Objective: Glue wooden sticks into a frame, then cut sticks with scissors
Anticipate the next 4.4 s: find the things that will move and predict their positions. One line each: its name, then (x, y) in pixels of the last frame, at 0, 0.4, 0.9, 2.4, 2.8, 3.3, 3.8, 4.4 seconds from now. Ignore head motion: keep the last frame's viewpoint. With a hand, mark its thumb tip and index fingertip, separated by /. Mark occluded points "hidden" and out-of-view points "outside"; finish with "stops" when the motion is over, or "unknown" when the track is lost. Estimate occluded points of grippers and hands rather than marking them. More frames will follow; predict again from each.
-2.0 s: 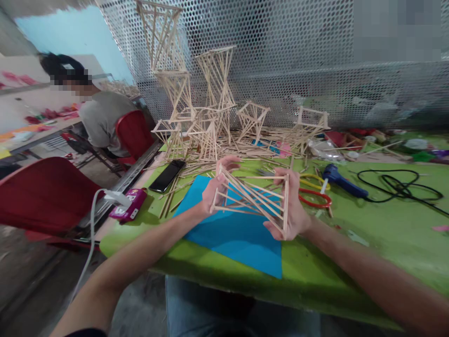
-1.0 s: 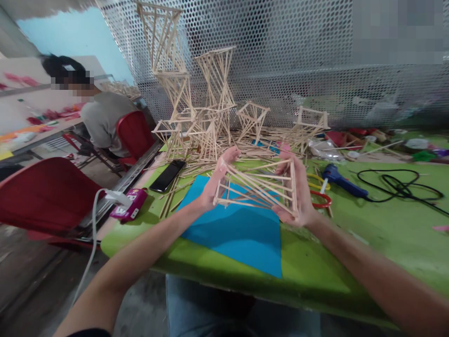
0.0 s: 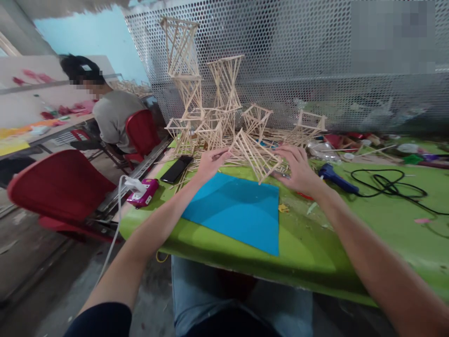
twisted wooden stick frame: (255, 155) (254, 155) (271, 145) (270, 151) (264, 150) (266, 150) (262, 147) (269, 147)
left hand: (230, 154)/(232, 150) (237, 155)/(238, 146) (246, 168)/(249, 161) (245, 166)/(246, 162) (246, 171)/(245, 174) (250, 175)/(253, 168) (249, 173)/(252, 168) (251, 177)/(255, 173)
right hand: (272, 175)/(273, 152) (268, 167)/(271, 176) (281, 155)/(278, 163) (269, 170)/(271, 178) (275, 164)/(273, 161) (266, 169)/(265, 163) (259, 174)/(256, 170) (257, 175)/(256, 176)

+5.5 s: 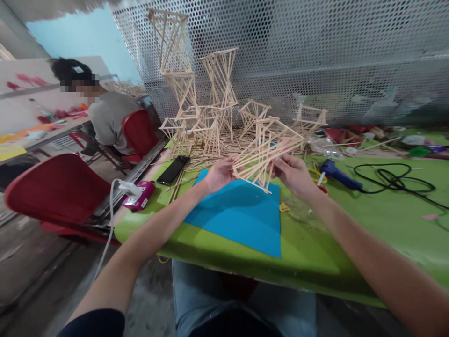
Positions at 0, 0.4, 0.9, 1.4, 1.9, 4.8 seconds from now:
twisted wooden stick frame: (265, 155) (268, 150) (255, 145) (246, 147) (235, 148) (236, 149)
left hand: (235, 164)/(237, 163) (248, 170)/(247, 163) (242, 161)/(243, 166) (234, 162)/(234, 162) (227, 165)/(226, 160) (228, 164)/(223, 165)
right hand: (272, 158)/(272, 166) (276, 155)/(274, 161) (270, 162)/(272, 159) (309, 138)/(275, 148) (322, 137)/(273, 144) unknown

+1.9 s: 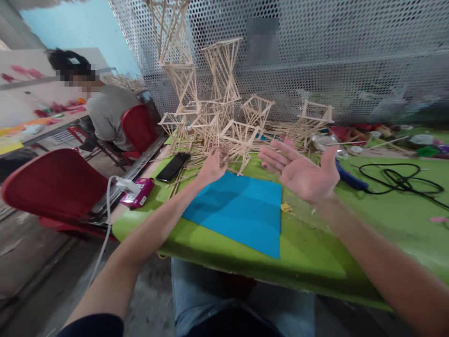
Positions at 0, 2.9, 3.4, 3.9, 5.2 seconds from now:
left hand: (228, 162)/(227, 157) (229, 161)/(224, 162) (250, 183)/(253, 164) (252, 194)/(263, 198) (231, 162)/(229, 158)

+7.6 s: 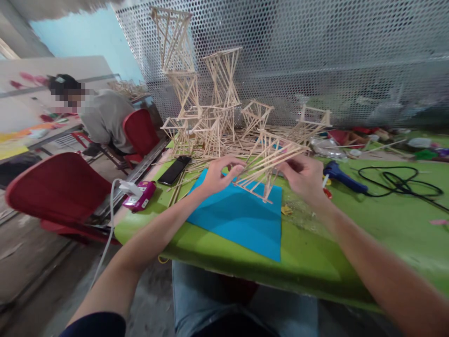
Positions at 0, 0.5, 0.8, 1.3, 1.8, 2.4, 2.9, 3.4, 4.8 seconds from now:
twisted wooden stick frame: (269, 165) (266, 167) (263, 165) (260, 160) (259, 156) (259, 152) (259, 155) (254, 153) (267, 168)
left hand: (242, 167)/(245, 167) (245, 177)/(240, 183) (243, 174)/(242, 177) (241, 172)/(240, 174) (238, 173)/(240, 171) (234, 168)/(238, 167) (235, 169)/(238, 166) (236, 167)/(238, 162) (241, 172)/(239, 151)
right hand: (276, 162)/(273, 165) (274, 162)/(274, 163) (295, 147)/(289, 150) (289, 151)/(285, 146) (293, 156)/(288, 157) (311, 145)/(306, 147) (289, 156)/(281, 154) (271, 167)/(269, 167) (282, 159)/(284, 159)

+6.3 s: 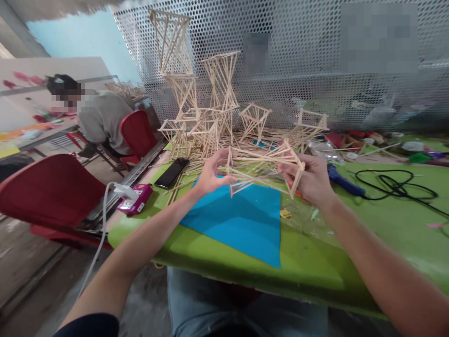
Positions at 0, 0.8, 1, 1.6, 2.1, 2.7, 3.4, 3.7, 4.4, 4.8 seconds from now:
twisted wooden stick frame: (264, 168) (242, 138) (245, 137) (259, 146) (257, 142) (263, 155) (259, 152) (255, 148) (268, 158) (250, 144)
left hand: (235, 179)/(233, 151) (232, 176)/(212, 140) (235, 180)/(213, 143) (249, 189)/(226, 150) (243, 187)/(219, 147) (241, 192)/(231, 154) (239, 189)/(227, 151) (236, 186)/(225, 148) (245, 192)/(241, 160) (238, 183)/(220, 141)
right hand: (279, 165)/(282, 170) (304, 146)/(302, 147) (289, 154)/(289, 155) (288, 152)/(297, 160) (301, 156)/(302, 161) (284, 159)/(283, 154) (291, 155)/(291, 154) (307, 147)/(304, 145) (285, 161)/(282, 157) (295, 156)/(294, 153)

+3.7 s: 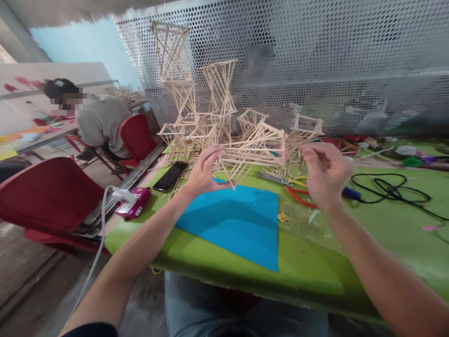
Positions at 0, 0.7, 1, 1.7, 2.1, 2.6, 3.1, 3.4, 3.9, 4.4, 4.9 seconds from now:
twisted wooden stick frame: (252, 153) (265, 163) (247, 149) (252, 157) (250, 150) (249, 147) (275, 155) (275, 163) (278, 174) (281, 180) (206, 101)
left hand: (234, 190)/(223, 153) (243, 195)/(238, 165) (236, 186)/(218, 146) (237, 191)/(225, 152) (220, 166)/(221, 151) (240, 187)/(221, 154) (243, 183)/(248, 177) (246, 192)/(252, 189) (248, 192)/(253, 184) (247, 204)/(252, 198) (209, 139)/(206, 135)
right hand: (302, 151)/(299, 150) (281, 165)/(278, 162) (290, 160)/(290, 157) (281, 165)/(279, 163) (303, 162)/(300, 171) (276, 162)/(270, 169) (292, 151)/(289, 161) (293, 153)/(290, 166) (289, 158)/(288, 168) unknown

